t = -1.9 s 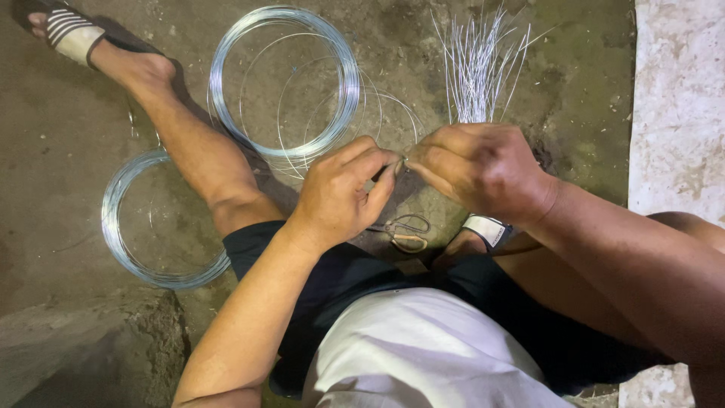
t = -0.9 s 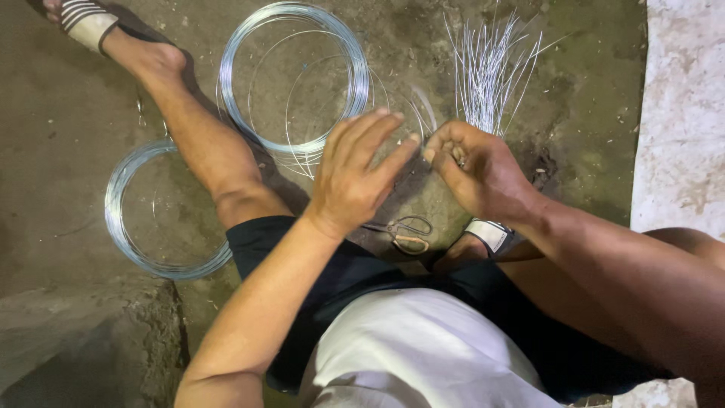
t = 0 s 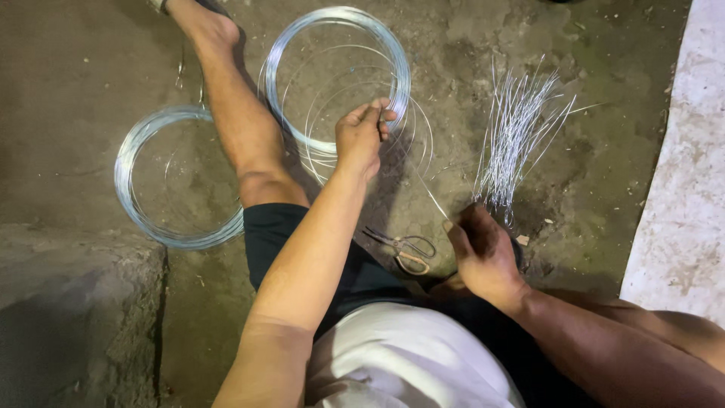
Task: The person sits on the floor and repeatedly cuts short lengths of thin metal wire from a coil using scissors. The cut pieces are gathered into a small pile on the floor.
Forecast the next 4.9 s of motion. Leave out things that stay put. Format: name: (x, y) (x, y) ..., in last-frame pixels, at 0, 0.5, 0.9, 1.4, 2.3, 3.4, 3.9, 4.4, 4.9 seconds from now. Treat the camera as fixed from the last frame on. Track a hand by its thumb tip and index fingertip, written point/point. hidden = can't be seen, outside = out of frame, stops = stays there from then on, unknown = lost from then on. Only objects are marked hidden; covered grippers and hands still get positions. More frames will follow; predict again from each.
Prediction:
metal scissors: (403, 249) (403, 249) (396, 252) (413, 240) (381, 184) (384, 185) (376, 212) (408, 250) (414, 249)
thin looped wire piece: (421, 179) (328, 200) (298, 233) (296, 232) (307, 237) (311, 240) (311, 230) (303, 231) (314, 246)
left hand: (378, 105)/(389, 105) (341, 134)/(351, 138) (323, 165)/(336, 172) (323, 169)/(336, 176) (342, 185)/(352, 195) (347, 192)/(357, 195) (351, 207)/(375, 175) (345, 183)/(358, 158) (361, 192)/(373, 180)
right hand: (449, 228)/(454, 231) (430, 268)/(438, 234) (407, 258)/(407, 239) (413, 256)/(425, 243) (368, 202)/(378, 207) (374, 205)/(387, 209) (377, 231)/(379, 224) (407, 257)/(416, 243) (396, 188)/(393, 174)

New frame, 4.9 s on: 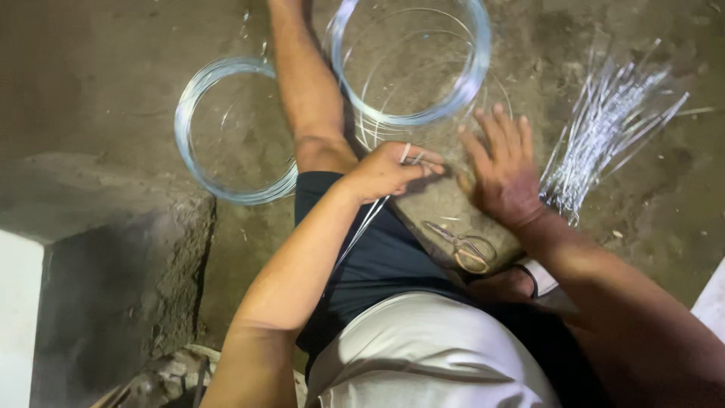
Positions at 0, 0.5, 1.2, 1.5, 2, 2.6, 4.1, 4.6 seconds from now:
thin looped wire piece: (368, 219) (206, 135) (213, 150) stops
thin looped wire piece: hidden (532, 137) (559, 203) (557, 190) (555, 166) (551, 135) (599, 117) (586, 125)
left hand: (430, 172)/(443, 162) (248, 83)/(249, 61) (476, 190)/(489, 182) (481, 201)/(491, 197) (482, 193)/(496, 183) (524, 121)/(524, 100) (579, 135)/(588, 116) (568, 145)/(577, 125)
right hand: (468, 174)/(467, 158) (540, 114)/(544, 127) (583, 240)/(565, 217) (561, 248)/(539, 223) (554, 229)/(541, 204) (559, 168)/(561, 165) (623, 108)/(605, 101) (614, 119)/(596, 119)

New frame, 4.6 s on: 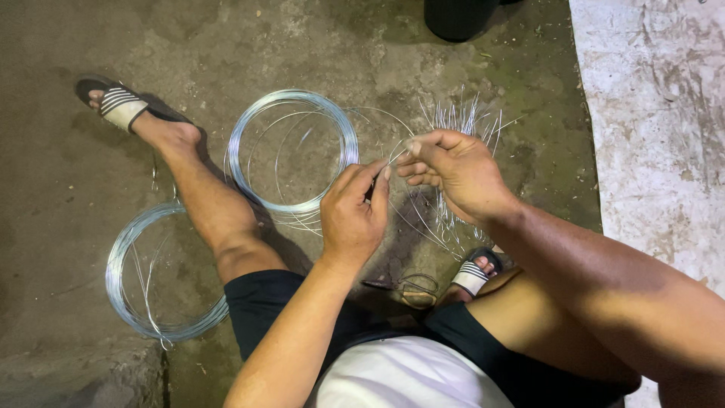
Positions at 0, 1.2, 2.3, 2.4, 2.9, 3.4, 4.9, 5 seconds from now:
thin looped wire piece: (399, 156) (394, 196) (416, 204) (406, 202) (416, 215) (405, 199) (407, 202) (406, 207)
left hand: (388, 175)/(386, 161) (382, 175)/(380, 168) (400, 209)/(399, 198) (393, 196)/(391, 186) (393, 221)/(396, 212) (390, 190)/(389, 181) (388, 193)/(388, 184) (387, 196)/(387, 186)
right hand: (419, 145)/(410, 149) (405, 191)/(405, 186) (416, 195)/(411, 192) (409, 196)/(402, 195) (422, 198)/(420, 191) (407, 190)/(397, 190) (418, 202)/(416, 187) (421, 199)/(420, 166)

